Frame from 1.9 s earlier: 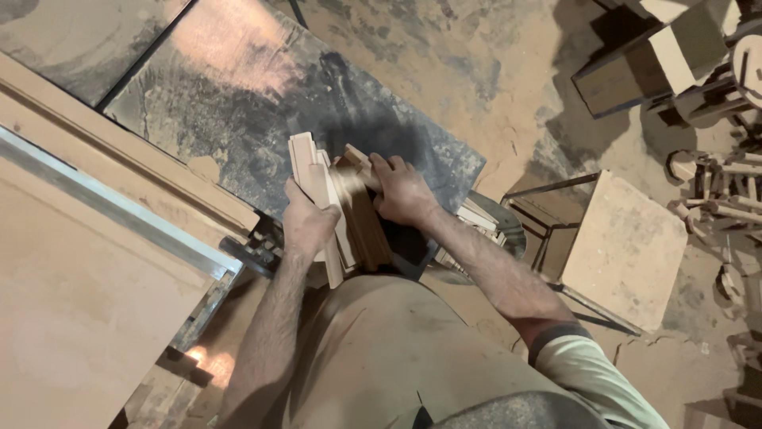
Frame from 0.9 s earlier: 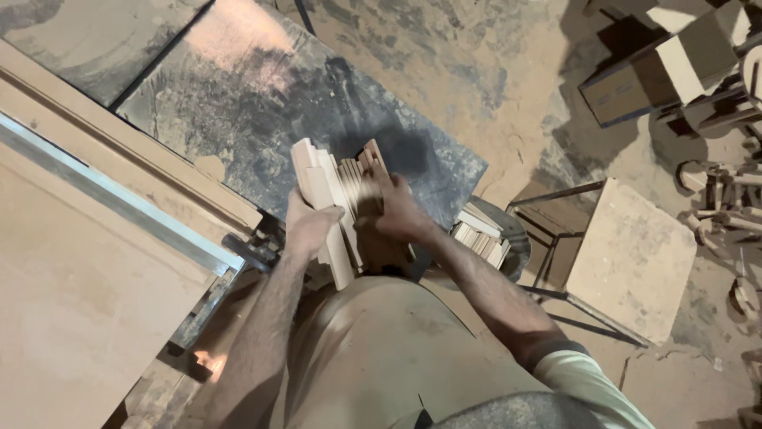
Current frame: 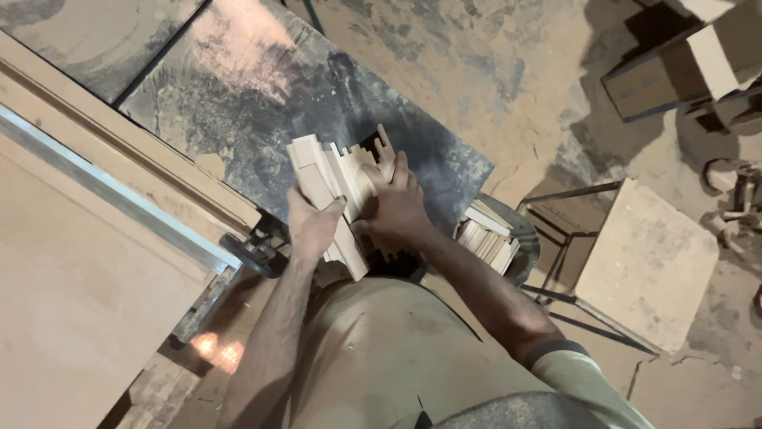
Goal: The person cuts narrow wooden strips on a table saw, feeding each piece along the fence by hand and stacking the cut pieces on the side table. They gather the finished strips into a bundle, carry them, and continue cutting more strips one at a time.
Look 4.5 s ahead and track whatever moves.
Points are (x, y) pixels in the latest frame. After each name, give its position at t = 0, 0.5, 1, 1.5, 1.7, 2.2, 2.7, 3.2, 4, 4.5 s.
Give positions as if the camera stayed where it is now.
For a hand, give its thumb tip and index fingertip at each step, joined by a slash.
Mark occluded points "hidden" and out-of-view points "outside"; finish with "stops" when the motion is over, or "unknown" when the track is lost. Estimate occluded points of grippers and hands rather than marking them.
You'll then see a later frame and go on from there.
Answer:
bundle of wooden strips: (352, 203) (366, 191) (370, 195) (384, 202) (381, 197) (371, 190) (381, 191) (378, 177) (380, 176) (388, 179)
narrow wooden strip: hidden hidden hidden hidden hidden (340, 201) (314, 239) (210, 293) (198, 213) (196, 215)
left hand: (341, 200)/(308, 184) (349, 193)/(324, 162) (350, 195)/(325, 173) (338, 149)/(331, 132) (345, 164)/(338, 146) (349, 206)/(342, 186) (308, 249)/(303, 240) (189, 288)/(203, 262) (209, 221)/(185, 203) (222, 235)/(179, 203)
right hand: (359, 228)/(368, 168) (363, 216)/(370, 159) (397, 222)/(409, 160) (411, 265)/(425, 213) (398, 250)/(413, 198) (356, 232)/(379, 160) (371, 230)/(390, 162) (360, 212)/(379, 145) (365, 211)/(381, 146) (374, 217)/(388, 152)

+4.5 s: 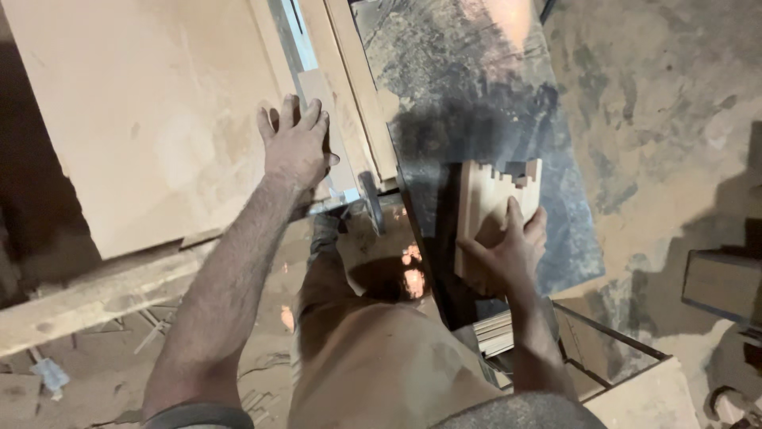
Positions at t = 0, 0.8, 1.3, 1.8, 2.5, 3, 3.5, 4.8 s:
bundle of wooden strips: (498, 220) (482, 226) (483, 211) (480, 204) (491, 215) (497, 220) (482, 219) (482, 197)
narrow wooden strip: hidden hidden (457, 195) (289, 154) (326, 136) (289, 29) hidden outside
right hand: (462, 242)/(514, 199) (451, 253)/(513, 214) (454, 227)/(510, 183) (445, 213)/(499, 172) (455, 226)/(510, 183) (461, 245)/(514, 202) (451, 245)/(511, 203) (452, 215)/(504, 170)

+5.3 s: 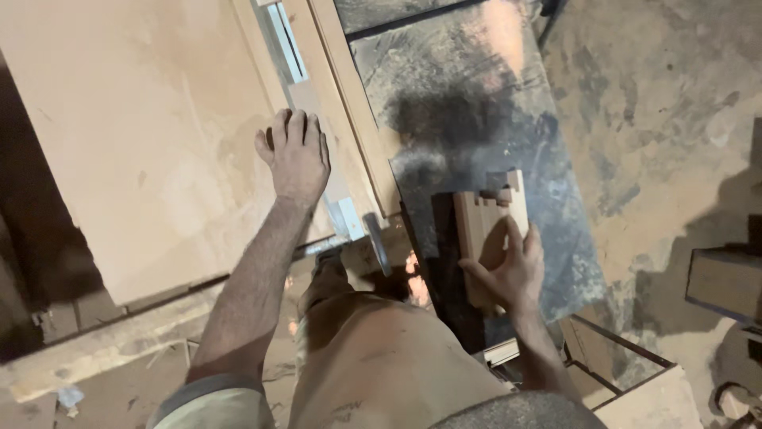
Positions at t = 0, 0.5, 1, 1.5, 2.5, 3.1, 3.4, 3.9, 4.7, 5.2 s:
bundle of wooden strips: (491, 241) (491, 242) (486, 233) (483, 225) (496, 238) (487, 239) (485, 227) (482, 218) (488, 222) (496, 236)
narrow wooden strip: (319, 141) outside outside outside hidden hidden hidden hidden hidden hidden
narrow wooden strip: hidden hidden hidden (441, 249) (302, 98) (267, 2) outside outside outside hidden
narrow wooden strip: hidden hidden hidden hidden hidden hidden hidden (457, 227) (332, 191) (299, 100)
left hand: (319, 137)/(311, 118) outside (441, 200)/(430, 195) (412, 212)/(400, 190) (315, 109)/(302, 88) unknown
right hand: (463, 264)/(510, 217) (460, 274)/(512, 230) (456, 266)/(510, 220) (457, 247)/(507, 202) (472, 266)/(517, 226) (461, 273)/(516, 234) (459, 257)/(511, 216) (462, 242)/(506, 204) (468, 245)/(513, 205) (477, 263)/(523, 223)

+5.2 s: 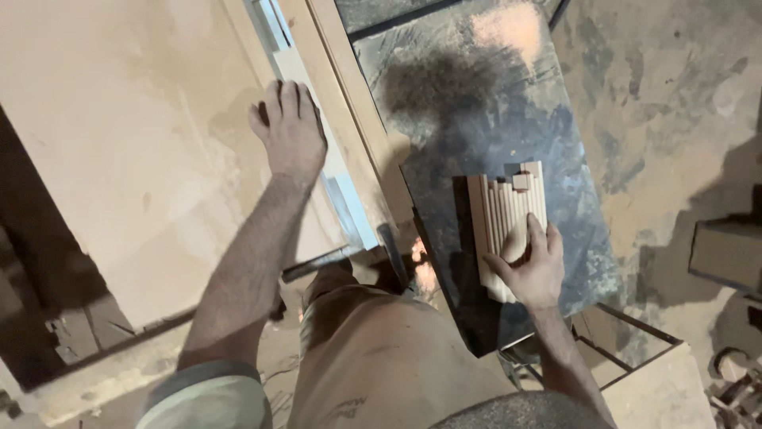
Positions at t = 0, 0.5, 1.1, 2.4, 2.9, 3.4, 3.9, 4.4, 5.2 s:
bundle of wooden strips: (508, 230) (497, 231) (505, 220) (494, 196) (501, 212) (506, 202) (507, 197) (497, 181) (503, 185)
narrow wooden strip: (310, 113) (290, 61) outside outside outside hidden hidden hidden hidden
narrow wooden strip: hidden hidden (452, 195) (332, 145) (309, 113) (272, 17) outside stops
narrow wooden strip: hidden hidden hidden hidden hidden hidden (486, 210) (363, 186) (346, 184)
left hand: (310, 113)/(300, 86) outside (478, 200)/(455, 151) (335, 174)/(333, 159) (314, 113)/(308, 92) outside (500, 200)/(492, 186) (345, 149)/(339, 144) (342, 159)/(330, 137)
right hand: (490, 257)/(535, 217) (481, 257)/(531, 223) (477, 267)/(529, 230) (475, 235)/(520, 188) (481, 258)/(524, 212) (479, 249)/(536, 214) (478, 228)/(542, 185) (471, 206)/(526, 167) (479, 213)/(530, 173)

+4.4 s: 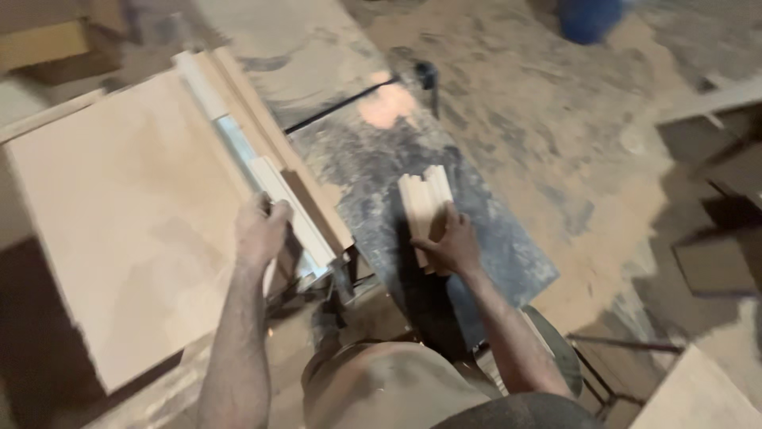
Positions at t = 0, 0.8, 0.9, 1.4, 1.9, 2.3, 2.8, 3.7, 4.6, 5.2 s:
bundle of wooden strips: (429, 217) (432, 217) (435, 220) (438, 228) (427, 221) (421, 207) (418, 207) (424, 218) (425, 223) (423, 200)
narrow wooden strip: (293, 214) (293, 232) (291, 228) (224, 129) (192, 82) (192, 82) (192, 82) (192, 82) hidden hidden
narrow wooden strip: hidden hidden hidden hidden hidden (400, 207) (275, 200) (288, 226) (233, 144) (193, 84)
left hand: (286, 204)/(283, 205) (295, 225)/(284, 211) (293, 224)/(282, 210) (241, 146)/(232, 134) (286, 141)/(278, 133) (417, 219)/(399, 217) (283, 208)/(285, 201) (287, 222)/(273, 207) unknown
right hand: (414, 243)/(448, 201) (420, 245)/(451, 203) (421, 249)/(455, 205) (427, 260)/(464, 218) (415, 252)/(459, 216) (410, 243)/(445, 206) (403, 232)/(438, 193) (415, 239)/(447, 201) (416, 253)/(457, 215) (407, 228)/(441, 187)

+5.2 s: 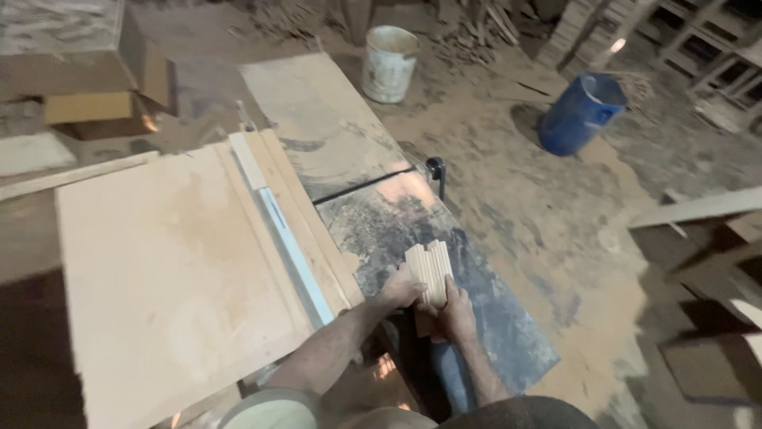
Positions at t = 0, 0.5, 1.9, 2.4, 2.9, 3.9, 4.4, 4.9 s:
bundle of wooden strips: (432, 280) (426, 293) (436, 306) (432, 292) (425, 288) (438, 297) (444, 308) (436, 295)
narrow wooden strip: (418, 284) (342, 286) hidden (246, 162) (246, 162) hidden hidden hidden
narrow wooden strip: hidden hidden hidden (415, 285) (374, 268) (292, 274) (262, 209) (248, 158)
left hand: (429, 286)/(424, 277) (329, 279)/(319, 259) unknown
right hand: (417, 305)/(449, 270) (417, 316)/(439, 278) (428, 337)/(458, 302) (419, 322)/(449, 286) (417, 308)/(441, 276) (428, 325)/(451, 290) (434, 337)/(462, 303) (428, 319)/(454, 290)

